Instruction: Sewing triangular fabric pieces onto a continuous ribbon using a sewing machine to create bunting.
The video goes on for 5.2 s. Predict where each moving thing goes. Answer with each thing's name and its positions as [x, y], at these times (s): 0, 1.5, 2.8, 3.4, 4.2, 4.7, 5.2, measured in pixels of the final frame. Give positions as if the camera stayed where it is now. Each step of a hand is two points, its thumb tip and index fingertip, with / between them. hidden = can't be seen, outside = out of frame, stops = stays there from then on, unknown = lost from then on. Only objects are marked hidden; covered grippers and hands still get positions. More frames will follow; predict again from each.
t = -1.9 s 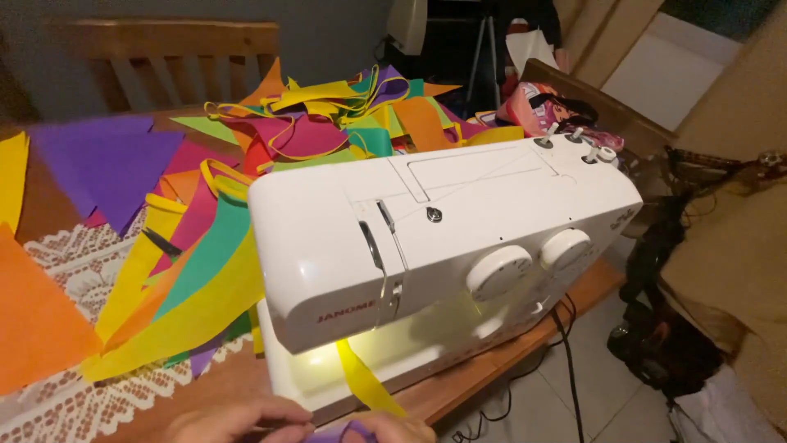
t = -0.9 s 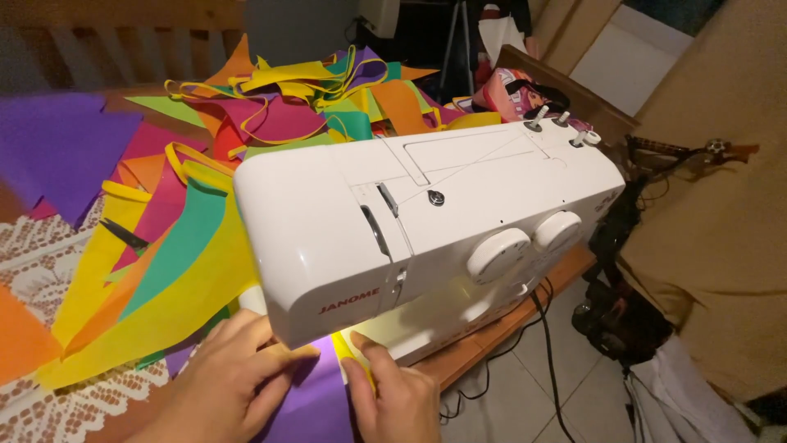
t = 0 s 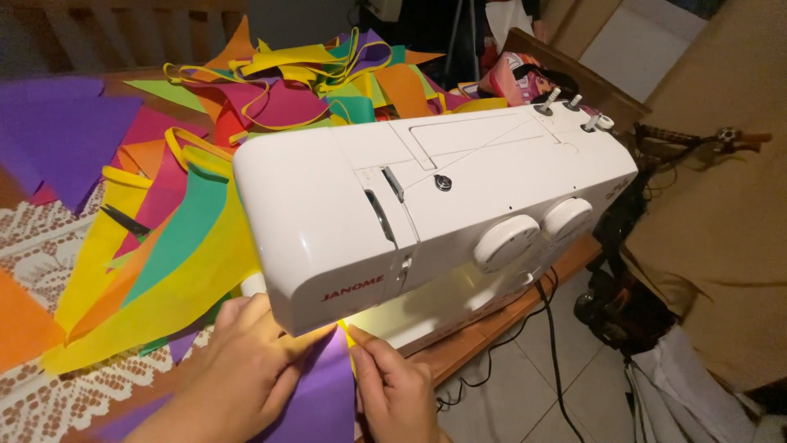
purple fabric triangle: [320, 400] [196, 408] [326, 391] [252, 379] [251, 381] [250, 370] [235, 369]
yellow bunting ribbon: [347, 335] [346, 340] [334, 325] [359, 352] [341, 328] stops
left hand: [302, 358]/[340, 328] [354, 402]/[335, 330] [349, 414]/[327, 329] [327, 387]/[336, 352] [338, 388]/[352, 363] [346, 377]/[352, 353] [330, 368]/[342, 337]
right hand: [357, 354]/[348, 330] [357, 378]/[356, 340] [357, 371]/[344, 325] [358, 369]/[357, 324] [372, 405]/[355, 351] [385, 385]/[357, 343] [360, 389]/[350, 330]

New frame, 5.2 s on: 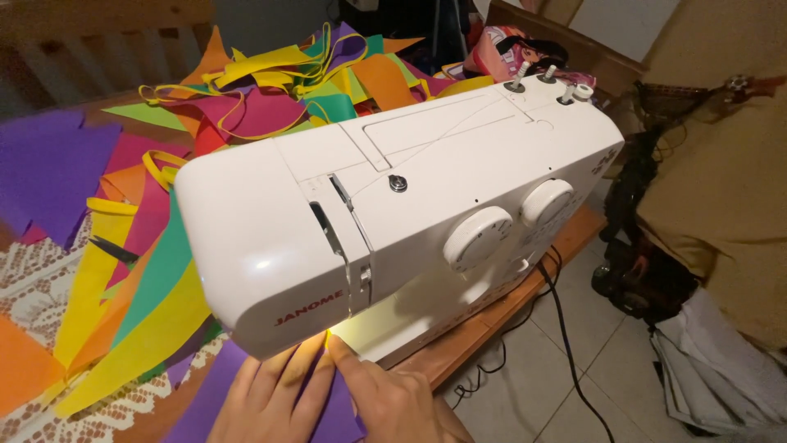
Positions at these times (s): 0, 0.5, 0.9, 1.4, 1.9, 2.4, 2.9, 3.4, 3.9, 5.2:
purple fabric triangle: [219, 394] [218, 392] [218, 389] [213, 380] [207, 378] [199, 380] [204, 380] [201, 376] [196, 370] [190, 365]
yellow bunting ribbon: [327, 337] [342, 350] [330, 339] [327, 337] [325, 334] [319, 333] [328, 338] [327, 333] [323, 330] [330, 338]
left hand: [317, 382]/[327, 348] [303, 382]/[324, 346] [315, 398]/[331, 363] [329, 377]/[333, 360] [319, 376]/[326, 348] [327, 407]/[317, 343] [331, 412]/[328, 357] [334, 408]/[329, 350] [330, 404]/[322, 341] [327, 407]/[325, 356]
right hand: [354, 398]/[337, 339] [367, 407]/[345, 327] [362, 406]/[338, 340] [338, 408]/[339, 350] [334, 398]/[337, 336] [352, 407]/[338, 346] [367, 399]/[338, 345] [372, 397]/[341, 345] [352, 389]/[334, 334] [364, 393]/[336, 354]

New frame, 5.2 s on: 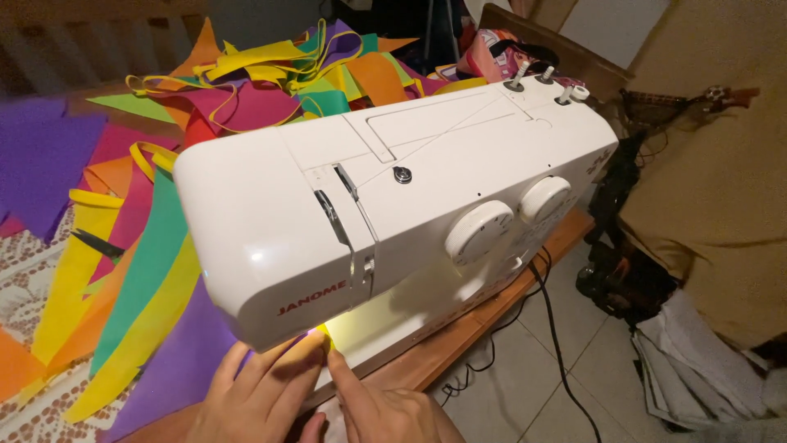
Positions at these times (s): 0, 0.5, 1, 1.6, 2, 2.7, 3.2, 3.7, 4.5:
purple fabric triangle: [182, 363] [182, 363] [172, 360] [162, 341] [156, 322] [154, 314] [150, 313] [146, 308] [143, 303]
yellow bunting ribbon: [326, 336] [331, 342] [328, 335] [319, 330] [308, 331] [332, 355] [330, 354] [322, 333] [320, 328]
left hand: [323, 406]/[321, 354] [321, 399]/[327, 344] [320, 391]/[322, 333] [316, 392]/[309, 327] [317, 391]/[305, 323] [330, 417]/[325, 332] [333, 420]/[324, 336] [333, 434]/[330, 344] [324, 419]/[310, 334]
right hand: [361, 392]/[333, 352] [350, 394]/[337, 362] [367, 388]/[336, 346] [351, 380]/[326, 332] [340, 380]/[341, 365] [344, 404]/[338, 361] [347, 401]/[339, 366] [367, 401]/[339, 355] [345, 377]/[324, 332]

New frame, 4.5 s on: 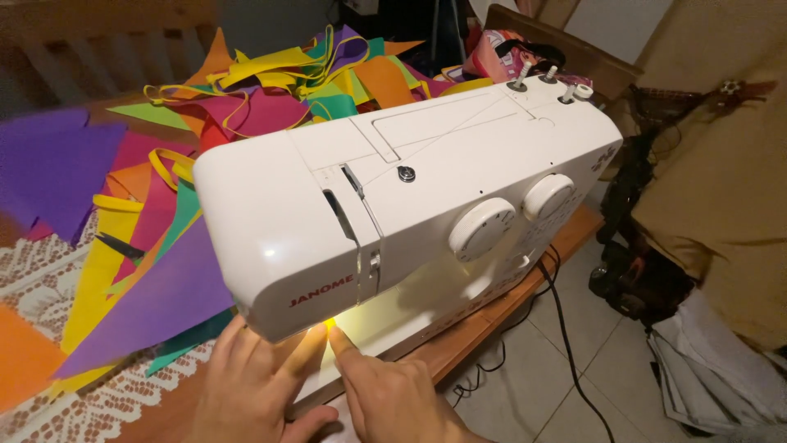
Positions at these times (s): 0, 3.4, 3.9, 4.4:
purple fabric triangle: [162, 302] [172, 276] stops
magenta fabric triangle: hidden [118, 144] outside [54, 333]
left hand: [334, 412]/[320, 330] [84, 184]/[83, 180] outside outside

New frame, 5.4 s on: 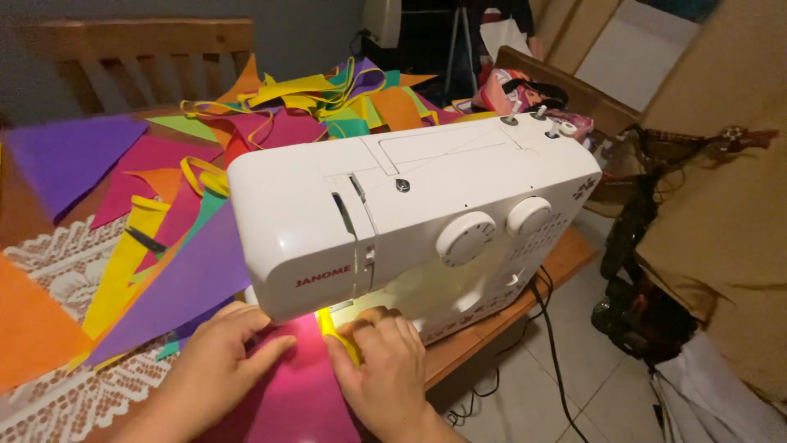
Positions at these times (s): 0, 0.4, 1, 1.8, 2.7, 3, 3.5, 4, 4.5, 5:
magenta fabric triangle: [299, 391] [308, 393] [324, 394] [312, 389] [314, 386] [315, 389] [242, 381] [274, 364] [259, 358] [230, 368]
yellow bunting ribbon: [334, 335] [333, 332] [335, 334] [326, 325] [327, 321] [321, 321] [347, 346] [331, 330] stops
left hand: [291, 343]/[287, 338] [295, 354]/[306, 342] [318, 397]/[317, 358] [321, 403]/[317, 332] [331, 411]/[317, 328] [325, 410]/[315, 329] [307, 388]/[321, 344] [312, 383]/[329, 354] [326, 370]/[335, 345] [317, 366]/[326, 333]
right hand: [331, 339]/[346, 334] [338, 338]/[349, 339] [345, 342]/[345, 331] [337, 359]/[332, 327] [344, 359]/[328, 327] [340, 357]/[339, 351] [355, 360]/[343, 325] [355, 388]/[341, 338] [371, 379]/[343, 343] [362, 380]/[337, 335]

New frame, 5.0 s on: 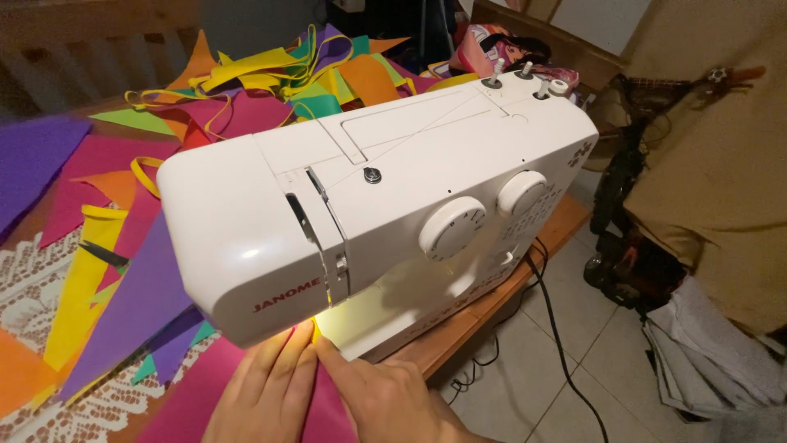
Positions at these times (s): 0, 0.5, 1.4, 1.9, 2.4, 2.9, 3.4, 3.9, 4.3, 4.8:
magenta fabric triangle: [207, 394] [195, 391] [202, 386] [197, 386] [193, 378] [188, 370] [188, 369] [187, 368] [186, 362] [179, 353]
left hand: [305, 378]/[310, 341] [323, 413]/[304, 331] [325, 400]/[320, 361] [326, 405]/[323, 353] [325, 395]/[315, 341] [317, 390]/[308, 337] [317, 396]/[314, 350] [322, 401]/[318, 348] [320, 397]/[316, 344] [313, 385]/[311, 334]
right hand: [356, 383]/[323, 341] [333, 386]/[314, 324] [361, 399]/[326, 346] [363, 395]/[327, 350] [354, 391]/[325, 338] [340, 370]/[320, 325] [342, 385]/[329, 336] [361, 398]/[330, 346] [354, 382]/[328, 342] [341, 377]/[320, 331]

